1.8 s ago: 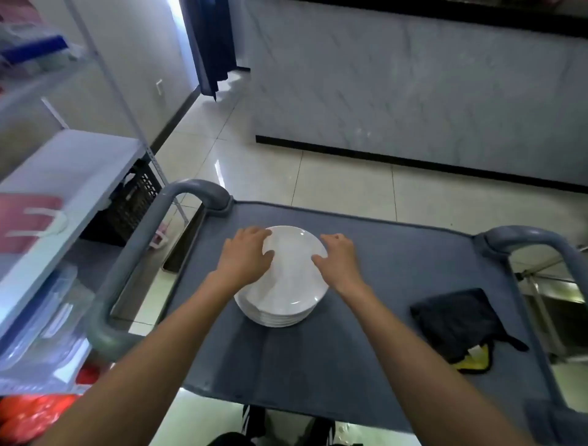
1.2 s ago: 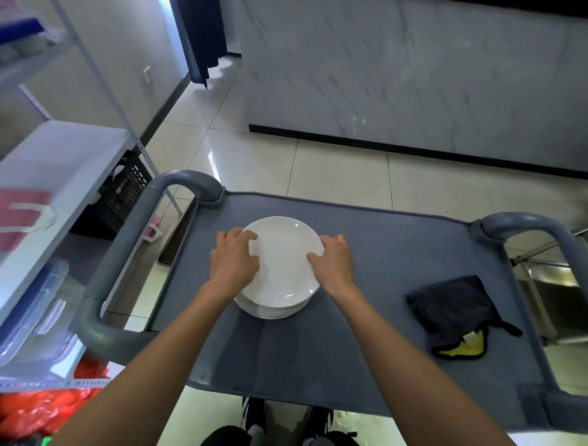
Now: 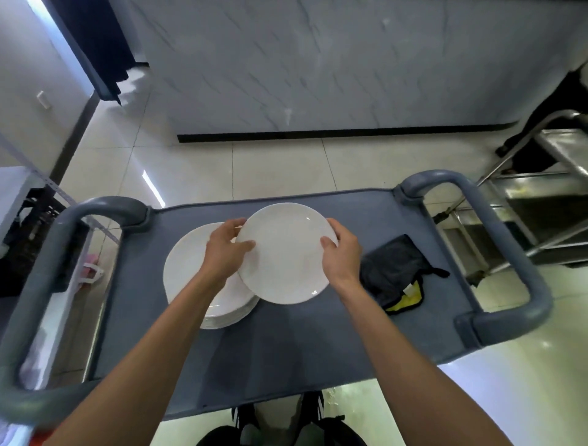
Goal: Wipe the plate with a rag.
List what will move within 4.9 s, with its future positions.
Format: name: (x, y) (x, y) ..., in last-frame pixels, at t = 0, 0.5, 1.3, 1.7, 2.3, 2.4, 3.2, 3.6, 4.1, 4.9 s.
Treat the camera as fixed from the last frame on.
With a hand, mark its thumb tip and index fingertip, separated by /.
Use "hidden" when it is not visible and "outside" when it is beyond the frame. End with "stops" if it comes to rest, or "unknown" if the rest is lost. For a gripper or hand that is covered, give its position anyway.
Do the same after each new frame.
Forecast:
white round plate: (287, 253) (338, 261) (336, 258) (334, 256) (344, 249) (346, 247) (338, 250) (337, 241) (328, 244) (350, 263)
dark grey and yellow rag: (397, 273) (397, 273) (397, 273) (391, 275) (345, 265) (339, 266) (348, 233) (341, 260) (351, 255) (323, 221)
left hand: (251, 241)/(248, 220) (300, 245)/(303, 236) (302, 248)/(303, 238) (300, 248)/(300, 237) (311, 246)/(316, 237) (312, 243)/(318, 235) (307, 253)/(309, 234) (308, 247)/(308, 228) (295, 246)/(295, 233) (316, 261)/(319, 242)
right hand: (327, 241)/(317, 228) (380, 250)/(376, 237) (371, 283)/(382, 259) (388, 284)/(387, 270) (351, 276)/(351, 260) (342, 278)/(340, 261) (356, 239)/(353, 219) (342, 272)/(337, 252) (360, 274)/(351, 256) (333, 228)/(323, 209)

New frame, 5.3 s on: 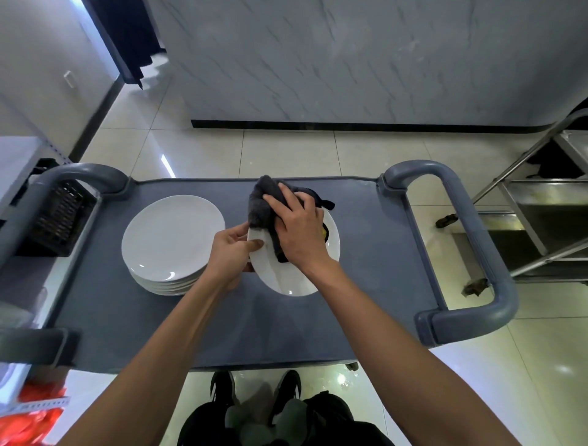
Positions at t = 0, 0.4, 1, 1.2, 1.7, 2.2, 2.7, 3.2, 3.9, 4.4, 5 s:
white round plate: (294, 245) (284, 233) (272, 212) (269, 212) (272, 213) (281, 230) (280, 212) (286, 207) (288, 220) (288, 222) (282, 225)
dark grey and yellow rag: (280, 210) (310, 202) (300, 233) (301, 233) (309, 222) (315, 219) (311, 219) (299, 225) (317, 211) (319, 218) (315, 216)
left hand: (262, 243)/(267, 225) (252, 239)/(251, 218) (244, 227)/(238, 209) (242, 231)/(235, 214) (234, 225)/(231, 211) (243, 223)/(252, 209) (250, 230)/(250, 214) (260, 227)/(262, 213) (259, 237)/(256, 218) (256, 235)/(254, 217) (246, 226)/(250, 206)
right hand: (279, 214)/(270, 197) (312, 206)/(312, 186) (304, 233)/(315, 218) (296, 228)/(329, 208) (309, 223)/(326, 194) (320, 222)/(328, 185) (309, 223)/(332, 198) (280, 236)/(289, 215) (316, 212)/(335, 188) (322, 220)/(335, 196) (317, 220)/(326, 195)

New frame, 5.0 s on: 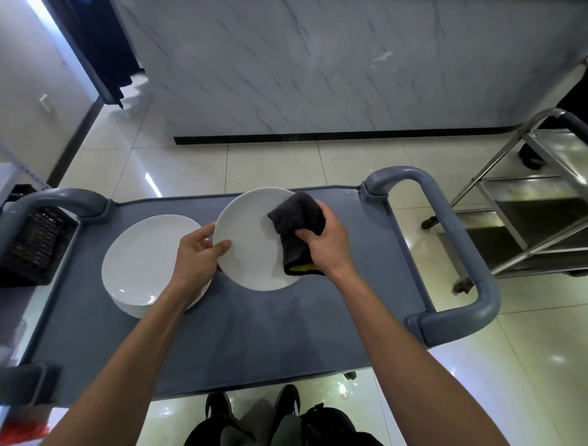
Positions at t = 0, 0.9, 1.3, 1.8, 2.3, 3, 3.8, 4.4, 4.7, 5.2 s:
white round plate: (265, 239) (272, 239) (269, 247) (262, 235) (265, 227) (273, 240) (275, 240) (275, 248) (276, 242) (261, 223)
dark grey and yellow rag: (298, 228) (305, 237) (298, 252) (301, 252) (290, 252) (282, 232) (288, 226) (273, 216) (285, 213) (296, 230)
left hand: (229, 242)/(231, 223) (226, 230)/(252, 259) (242, 245)/(252, 244) (232, 237)/(239, 231) (240, 235)/(241, 220) (248, 244)/(252, 228) (250, 242)/(253, 223) (249, 249)/(254, 229) (250, 246)/(254, 226) (236, 235)/(236, 217)
right hand: (300, 232)/(306, 206) (325, 242)/(318, 222) (321, 253)/(307, 240) (317, 257)/(303, 243) (294, 249)/(288, 234) (272, 241)/(275, 210) (275, 224)/(277, 202) (258, 209)/(260, 191) (277, 200)/(282, 184) (291, 220)/(305, 203)

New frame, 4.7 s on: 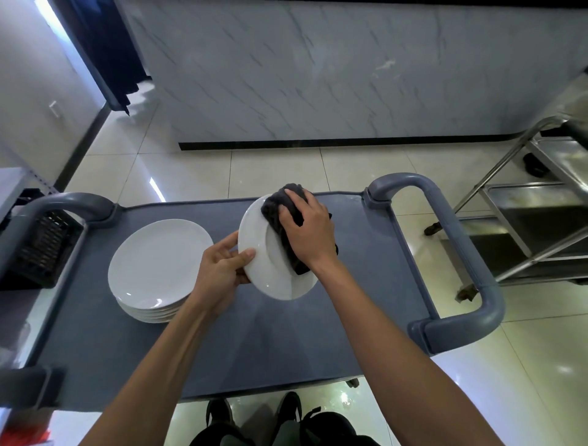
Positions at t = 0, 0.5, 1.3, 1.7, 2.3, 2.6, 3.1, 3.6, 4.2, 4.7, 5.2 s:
white round plate: (281, 246) (266, 228) (271, 223) (277, 230) (308, 237) (306, 246) (304, 251) (301, 257) (307, 257) stops
dark grey and yellow rag: (289, 218) (301, 235) (298, 244) (326, 245) (351, 254) (363, 261) (350, 273) (342, 272) (335, 270) (280, 247) (199, 243)
left hand: (255, 251)/(259, 231) (241, 240)/(242, 222) (247, 235)/(246, 219) (248, 236)/(250, 220) (288, 245)/(298, 234) (281, 268)/(301, 255) (285, 291)/(304, 280) (284, 301)/(302, 291) (292, 293)/(294, 279) (234, 259)/(239, 245) (141, 260)/(122, 245)
right hand: (282, 205)/(286, 190) (296, 225)/(309, 209) (279, 245)/(286, 227) (325, 232)/(330, 221) (351, 241)/(356, 228) (363, 251)/(368, 237) (347, 266)/(352, 250) (338, 268)/(341, 254) (331, 268)/(334, 252) (276, 243)/(279, 225) (192, 240)/(192, 221)

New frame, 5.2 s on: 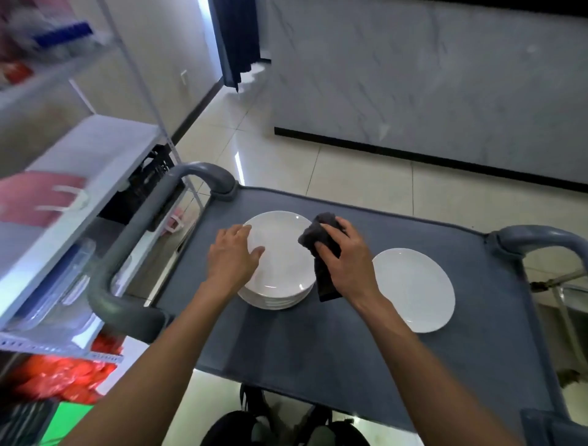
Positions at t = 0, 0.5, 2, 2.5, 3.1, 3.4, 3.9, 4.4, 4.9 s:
white round plate: (276, 254) (275, 255) (274, 256) (285, 249) (337, 231) (370, 247) (389, 258) (396, 247) (405, 218)
dark grey and yellow rag: (323, 248) (310, 246) (280, 264) (293, 260) (354, 254) (398, 240) (381, 233) (422, 214) (421, 245)
left hand: (261, 246)/(247, 226) (252, 251)/(237, 239) (236, 244)/(244, 237) (248, 244)/(256, 233) (299, 230)/(305, 218) (332, 240)/(341, 228) (351, 252)/(362, 240) (357, 246)/(363, 229) (366, 227)/(372, 207)
right hand: (319, 244)/(321, 224) (304, 243)/(308, 225) (263, 259)/(269, 245) (277, 274)/(278, 254) (341, 265)/(341, 246) (383, 244)/(386, 226) (368, 234)/(365, 218) (410, 215)/(413, 196) (412, 248)/(410, 232)

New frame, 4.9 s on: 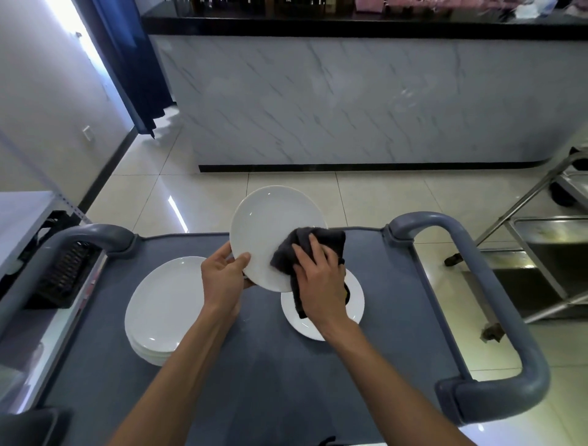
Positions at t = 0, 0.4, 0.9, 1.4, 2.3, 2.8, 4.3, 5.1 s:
white round plate: (279, 238) (279, 235) (298, 256) (284, 251) (280, 239) (294, 256) (284, 275) (279, 283)
dark grey and yellow rag: (308, 257) (294, 269) (290, 229) (312, 224) (293, 252) (294, 219) (301, 236) (308, 255)
left hand: (247, 256)/(246, 235) (243, 250)/(248, 238) (259, 261)/(265, 244) (249, 267)/(249, 245) (249, 260)/(253, 244) (257, 274)/(257, 253) (244, 278)/(249, 256) (241, 277)/(249, 259)
right hand: (299, 263)/(297, 248) (287, 278)/(282, 256) (279, 235)/(275, 213) (304, 227)/(305, 209) (281, 255)/(279, 234) (278, 223)/(277, 201) (301, 242)/(301, 208) (310, 259)/(313, 223)

